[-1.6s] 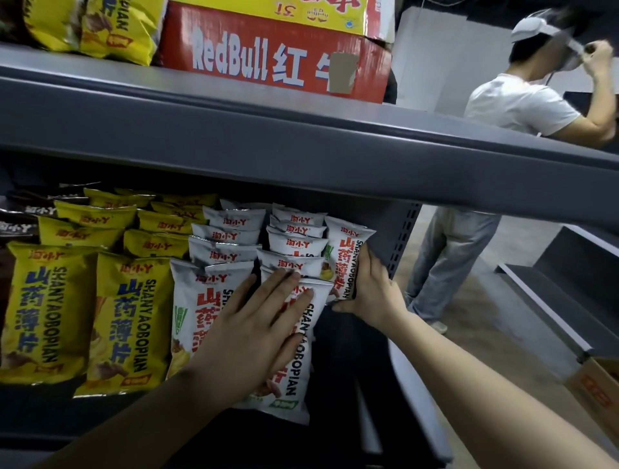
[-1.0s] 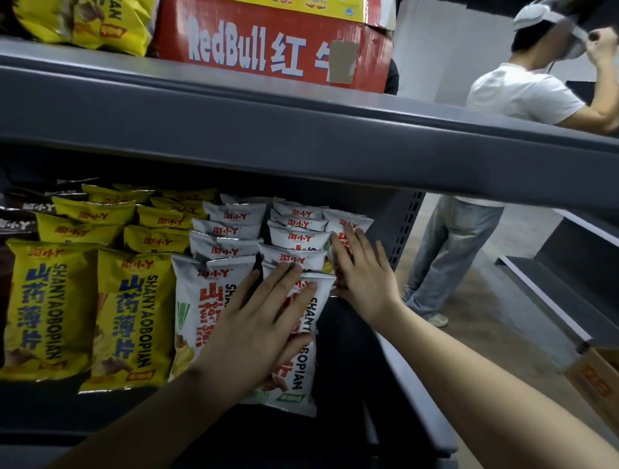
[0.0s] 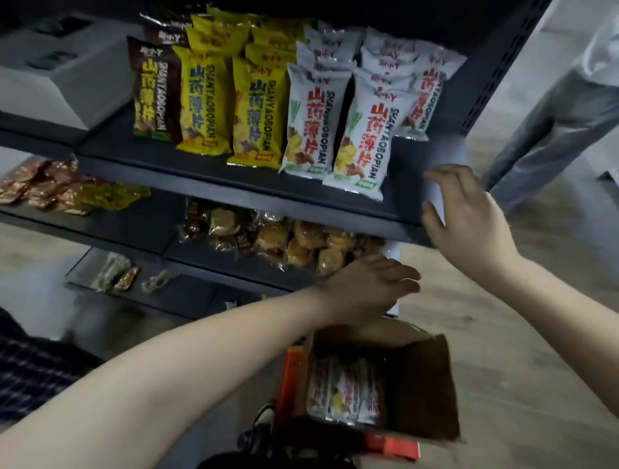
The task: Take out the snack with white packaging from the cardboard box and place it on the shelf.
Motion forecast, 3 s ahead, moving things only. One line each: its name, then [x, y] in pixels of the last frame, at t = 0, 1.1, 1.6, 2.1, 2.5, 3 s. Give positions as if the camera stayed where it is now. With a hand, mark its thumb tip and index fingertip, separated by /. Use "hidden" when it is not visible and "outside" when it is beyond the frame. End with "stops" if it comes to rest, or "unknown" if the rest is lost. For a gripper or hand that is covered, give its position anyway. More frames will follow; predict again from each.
white yam chip bag: [320, 389] [328, 375] hidden hidden hidden hidden
left hand: [385, 292]/[407, 287] [335, 371]/[329, 370] unknown
right hand: [431, 200]/[435, 175] [364, 395]/[373, 381] [343, 379]/[346, 382] unknown

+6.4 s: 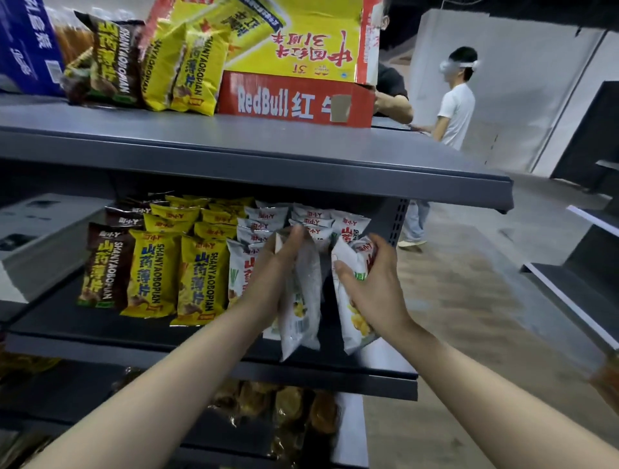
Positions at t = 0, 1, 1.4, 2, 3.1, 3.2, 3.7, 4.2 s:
white yam chip bag: hidden [347, 257] [347, 257] [344, 252] [355, 232] stops
white yam chip bag: hidden [238, 275] [242, 282] [262, 287] [367, 302] [364, 299] [348, 271] [342, 269]

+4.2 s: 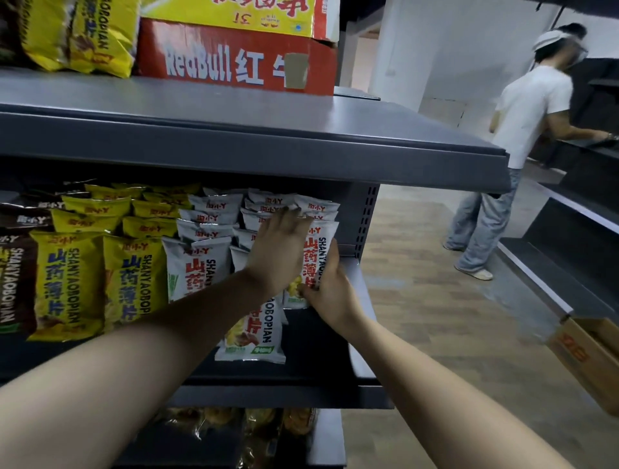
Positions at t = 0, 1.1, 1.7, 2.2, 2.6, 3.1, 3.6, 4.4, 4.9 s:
white yam chip bag: [309, 261] [313, 251] [310, 243] stops
left hand: [293, 243]/[309, 211] [304, 299]/[316, 261] [332, 440]/[341, 415] outside outside outside outside outside outside
right hand: [298, 286]/[333, 242] [311, 291]/[321, 253] [361, 431]/[366, 406] outside outside outside outside outside outside

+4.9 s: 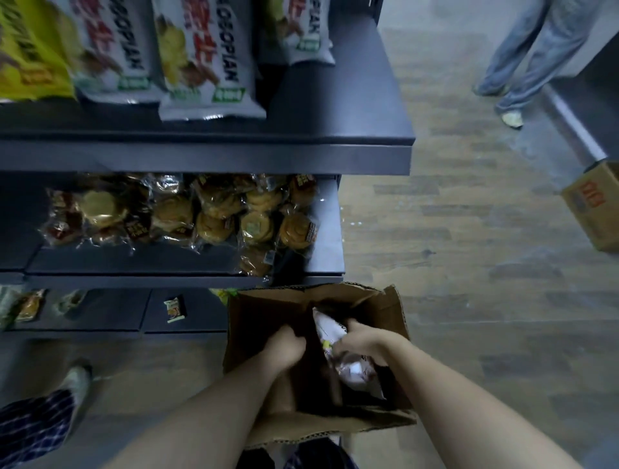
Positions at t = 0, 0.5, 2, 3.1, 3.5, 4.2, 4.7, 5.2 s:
white yam chip bag: [346, 356] [342, 347] [321, 51] [304, 34] [327, 53] outside [334, 1] [304, 18]
left hand: [301, 337]/[298, 341] [321, 281]/[324, 314] outside [289, 131]/[298, 91] [302, 134]/[312, 94] [286, 84]/[297, 62] [211, 94]/outside [214, 76]/outside
right hand: [332, 353]/[343, 326] [327, 350]/[309, 316] [369, 100]/[359, 101] outside outside outside [283, 3]/outside [252, 28]/[315, 18]

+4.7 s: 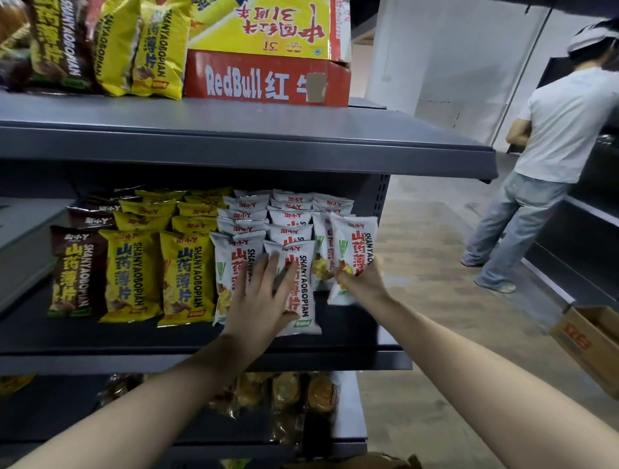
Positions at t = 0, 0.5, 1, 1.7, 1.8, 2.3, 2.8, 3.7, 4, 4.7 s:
white yam chip bag: [352, 259] [334, 262] [334, 262] stops
left hand: [292, 322]/[284, 267] [293, 310]/[295, 252] [278, 311]/[276, 256] [243, 320]/[241, 253] [244, 317]/[241, 253] [220, 335]/[234, 262] [185, 309]/[176, 257] [146, 314]/[129, 248] [144, 311]/[120, 250] [135, 325]/[133, 256]
right hand: [330, 272]/[352, 260] [311, 278]/[343, 269] [300, 275]/[321, 232] [289, 319]/[282, 258] [288, 317]/[282, 256] [266, 306]/[269, 248] [224, 313]/[210, 259] [203, 285]/[200, 239] [189, 291]/[195, 238] [187, 313]/[185, 267]

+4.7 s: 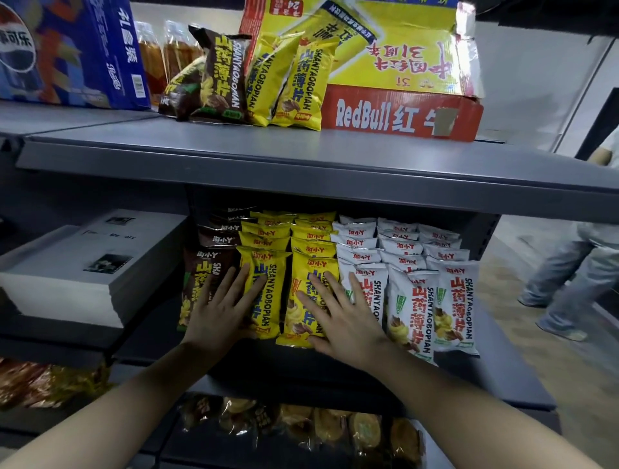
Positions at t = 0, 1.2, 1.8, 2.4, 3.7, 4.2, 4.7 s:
left hand: [254, 347]/[258, 277] [339, 230]/[335, 228] [340, 229]/[349, 226] [343, 233]/[342, 238] [376, 349]/[371, 280] [429, 380]/[423, 309] [424, 358]/[429, 300]
right hand: [307, 341]/[305, 292] [366, 232]/[368, 227] [371, 231]/[373, 235] [378, 229]/[377, 233] [388, 300]/[388, 268] [439, 307]/[446, 266] [438, 305]/[458, 266]

